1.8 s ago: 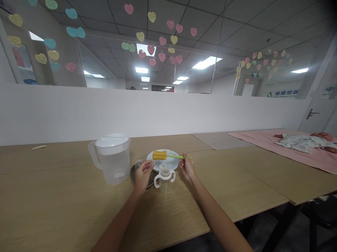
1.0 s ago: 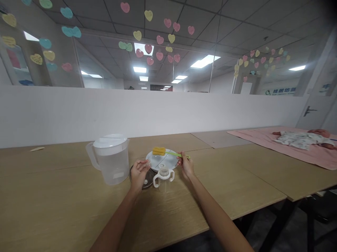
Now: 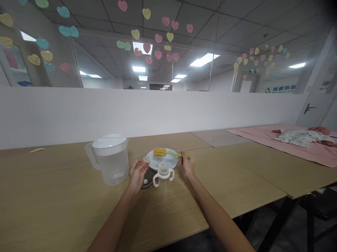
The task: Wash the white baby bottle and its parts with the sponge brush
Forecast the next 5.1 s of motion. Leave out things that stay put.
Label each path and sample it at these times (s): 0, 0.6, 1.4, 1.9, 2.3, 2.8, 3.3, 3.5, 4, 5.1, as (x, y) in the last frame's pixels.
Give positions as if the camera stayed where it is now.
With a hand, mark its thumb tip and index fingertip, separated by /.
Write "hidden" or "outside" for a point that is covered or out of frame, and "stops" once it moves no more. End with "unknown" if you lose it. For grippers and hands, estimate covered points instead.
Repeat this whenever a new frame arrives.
yellow sponge brush with green handle: (167, 153) (168, 151) (165, 155) (165, 157) (160, 160) (159, 161) (163, 155) (161, 157) (160, 157) (168, 145)
clear silicone nipple: (146, 160) (144, 163) (143, 163) (144, 165) (139, 163) (138, 164) (141, 162) (141, 161) (144, 158) (141, 164)
right hand: (183, 150)/(179, 154) (183, 149)/(181, 153) (180, 150)/(177, 154) (178, 152)/(175, 155) (177, 152)/(174, 155) (176, 153)/(173, 156) (178, 151)/(176, 153) (177, 152)/(174, 154) (174, 154)/(173, 155) (181, 151)/(178, 151)

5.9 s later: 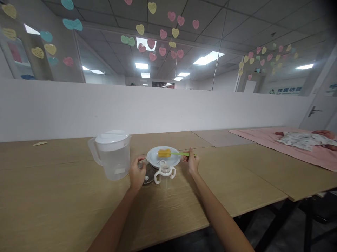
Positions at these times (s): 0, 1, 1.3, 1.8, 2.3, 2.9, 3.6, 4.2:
yellow sponge brush with green handle: (172, 153) (171, 160) (170, 159) (166, 158) (167, 157) (167, 156) (165, 157) (166, 152)
white screw ring: (163, 163) (157, 162) (156, 161) (151, 158) (150, 159) stops
left hand: (144, 163)/(144, 159) (152, 165)/(154, 160) (156, 167)/(157, 162) (152, 162)/(150, 157) (153, 163)/(148, 155) stops

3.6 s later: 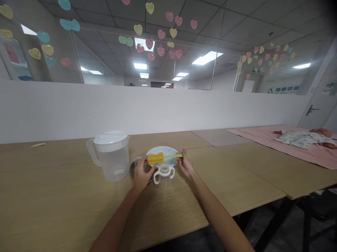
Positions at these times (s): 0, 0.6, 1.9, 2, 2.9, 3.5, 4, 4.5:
yellow sponge brush with green handle: (164, 157) (165, 152) (167, 155) (168, 156) (171, 153) (171, 156) stops
white screw ring: (148, 161) (150, 162) (148, 161) (147, 161) (143, 161) (140, 165) hidden hidden
left hand: (154, 165)/(149, 157) (154, 166)/(149, 157) (149, 163)/(147, 156) (149, 163)/(147, 156) (145, 163)/(143, 157) (143, 167)/(139, 162) (144, 173)/(141, 169) (143, 172)/(140, 170)
right hand: (185, 148)/(179, 153) (183, 149)/(178, 152) (185, 148)/(181, 153) (185, 148)/(181, 153) (188, 148)/(184, 153) (187, 150)/(185, 155) stops

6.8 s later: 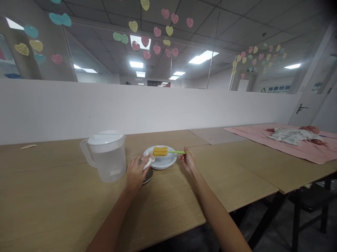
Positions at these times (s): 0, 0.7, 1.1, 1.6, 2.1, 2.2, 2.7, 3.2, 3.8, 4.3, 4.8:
yellow sponge brush with green handle: (168, 152) (168, 156) (161, 163) (160, 160) (160, 163) (160, 162) (168, 158) (177, 150) (184, 146) (177, 148) hidden
baby bottle with white handles: (145, 163) (146, 165) (151, 167) (150, 166) (150, 166) (150, 165) (147, 163) (141, 162) (141, 162) (161, 175) (161, 175)
left hand: (149, 165)/(150, 155) (147, 169)/(154, 160) (150, 170)/(160, 164) (149, 169)/(158, 162) (150, 170)/(159, 164) (150, 169)/(158, 163) (146, 167)/(157, 162) (142, 165)/(150, 159) (146, 163)/(137, 157) (162, 180)/(158, 170) (161, 178)/(159, 167)
right hand: (186, 146)/(182, 151) (187, 145)/(182, 152) (177, 148)/(173, 156) (177, 149)/(174, 155) (175, 149)/(172, 159) (175, 149)/(171, 157) (186, 148)/(182, 154) (193, 152)/(190, 155) (200, 152)/(193, 155) (185, 152)/(185, 153) (179, 159)/(179, 157)

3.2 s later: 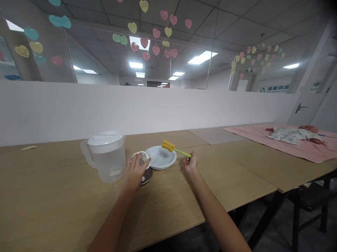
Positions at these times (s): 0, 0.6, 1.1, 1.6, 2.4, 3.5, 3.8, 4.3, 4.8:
yellow sponge brush with green handle: (176, 150) (183, 146) (177, 148) hidden hidden hidden hidden hidden hidden
clear silicone nipple: hidden hidden hidden hidden hidden (139, 164) (140, 157) (140, 164) (147, 163)
baby bottle with white handles: (141, 162) (140, 162) (160, 175) stops
thin wire straw brush: (161, 155) (161, 155) (161, 155) (161, 155) (161, 155) (161, 155) (161, 155) (159, 154) (167, 148)
left hand: (141, 165)/(150, 159) (145, 163)/(136, 157) (162, 179)/(157, 170) (161, 178)/(158, 167) (144, 169)/(143, 169) (141, 166)/(142, 166) (135, 161)/(135, 159) (140, 163)/(141, 161) (146, 162)/(147, 160)
right hand: (192, 152)/(190, 155) (199, 152)/(192, 154) (185, 152)/(184, 153) (178, 159)/(179, 157) (180, 162)/(177, 160) (181, 158)/(179, 153) (172, 154)/(169, 150) (162, 154)/(159, 154) (168, 148)/(166, 148)

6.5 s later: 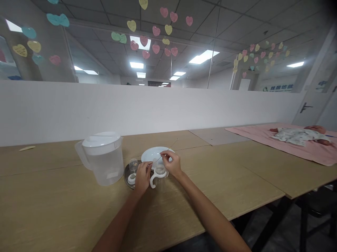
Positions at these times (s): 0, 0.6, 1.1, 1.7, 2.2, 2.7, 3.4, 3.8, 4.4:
clear silicone nipple: (152, 165) (151, 163) (151, 163) (151, 164) (153, 163) (153, 164) (152, 164) (146, 161) (152, 158)
thin wire straw brush: (161, 156) (159, 155) (159, 156) (160, 156) (159, 156) (156, 157) (153, 155) (155, 156) (158, 155)
left hand: (151, 164)/(154, 164) (150, 164)/(153, 165) (150, 164)/(153, 166) (151, 164)/(153, 167) (151, 165)/(153, 167) (151, 165)/(154, 166) (151, 165)/(153, 163) (145, 161)/(148, 159) (141, 164)/(151, 157)
right hand: (164, 156)/(160, 155) (161, 155)/(157, 154) (162, 156)/(158, 156) (163, 157)/(158, 157) (163, 158)/(156, 157) (158, 160)/(153, 161) (155, 160)/(154, 158) (158, 157)/(158, 154) (159, 156)/(158, 154)

